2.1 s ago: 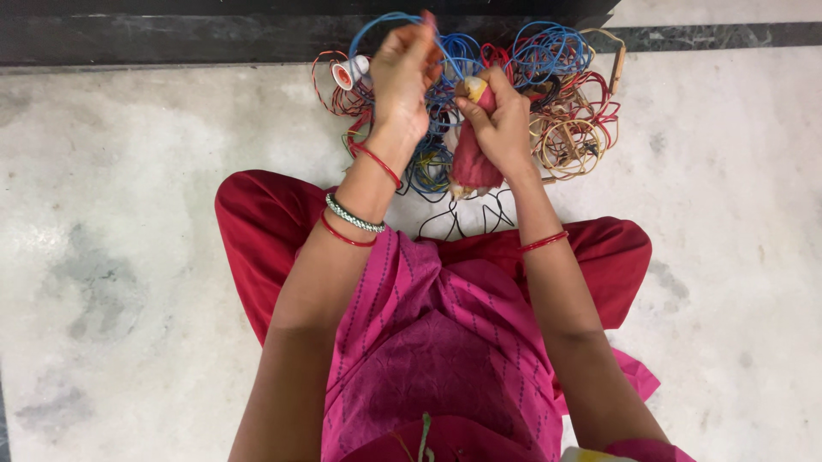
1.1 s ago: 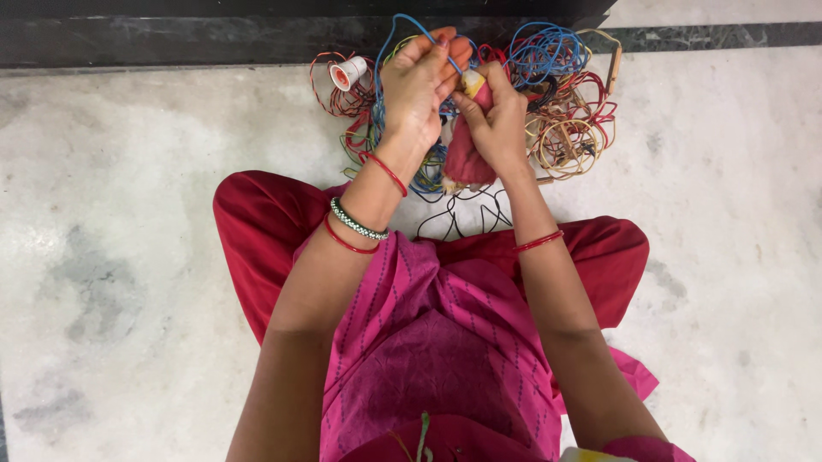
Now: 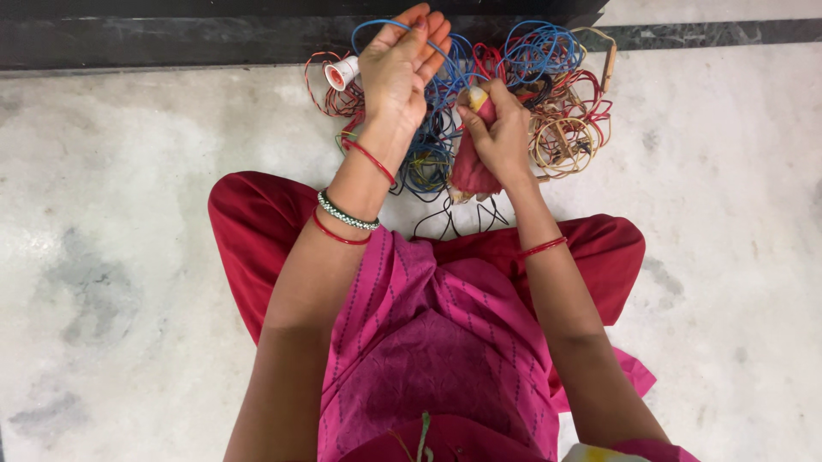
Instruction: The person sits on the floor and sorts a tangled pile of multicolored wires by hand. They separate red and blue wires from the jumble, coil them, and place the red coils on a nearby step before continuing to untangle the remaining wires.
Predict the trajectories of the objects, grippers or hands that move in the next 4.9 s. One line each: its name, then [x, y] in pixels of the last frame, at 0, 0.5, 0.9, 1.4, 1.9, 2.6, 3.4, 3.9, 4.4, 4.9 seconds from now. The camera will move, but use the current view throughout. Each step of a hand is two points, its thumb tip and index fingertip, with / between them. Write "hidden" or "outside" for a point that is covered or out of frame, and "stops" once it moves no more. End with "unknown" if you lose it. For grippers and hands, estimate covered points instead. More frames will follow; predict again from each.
long blue wire: [403, 27] [417, 49] [401, 35] [406, 42] [415, 39] [396, 14] [412, 39] [392, 41] [364, 17] [432, 12]
red, yellow and white cloth: [471, 149] [470, 144] [469, 146] [472, 146] [478, 134] [474, 149] [475, 136] [473, 142] [472, 143] [473, 135]
left hand: [420, 24]/[425, 11] [453, 57]/[456, 41] [422, 35]/[425, 16] [432, 46]/[430, 30] [442, 46]/[442, 31] [414, 23]/[414, 2] [443, 49]/[460, 37] [416, 37]/[431, 23] [377, 5]/outside [464, 65]/[470, 52]
right hand: [462, 106]/[477, 95] [463, 101]/[478, 88] [457, 104]/[472, 90] [460, 108]/[474, 91] [479, 81]/[473, 72] [459, 109]/[466, 100] [472, 94]/[489, 90] [463, 108]/[479, 101] [463, 117]/[476, 110] [469, 104]/[480, 98]

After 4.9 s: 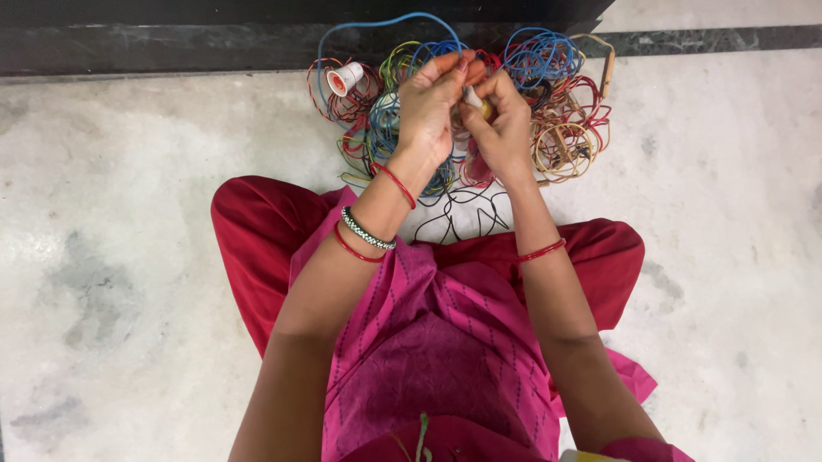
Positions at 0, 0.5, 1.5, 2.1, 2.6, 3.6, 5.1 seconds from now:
long blue wire: [429, 17] [419, 12] [426, 46] [419, 30] [423, 30] [434, 41] [405, 26]
left hand: [461, 69]/[467, 56] [434, 41]/[440, 32] [456, 74]/[465, 60] [438, 47]/[445, 34] [440, 45]/[449, 35] [460, 71]/[471, 62] [419, 31]/[433, 23]
right hand: [467, 107]/[478, 101] [466, 110]/[481, 110] [467, 113]/[482, 111] [465, 111]/[483, 110] [465, 113]/[482, 113] [465, 115]/[481, 116] [461, 121]/[477, 119]

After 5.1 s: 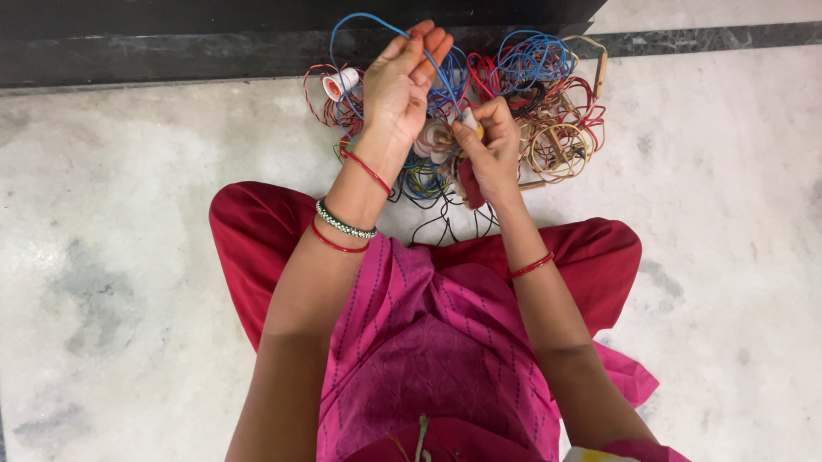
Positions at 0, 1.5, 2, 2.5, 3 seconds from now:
long blue wire: [399, 32] [417, 51] [396, 28] [399, 51] [409, 65]
left hand: [415, 37]/[428, 29] [455, 71]/[465, 64] [418, 35]/[430, 24] [436, 58]/[446, 48] [447, 77]/[456, 68]

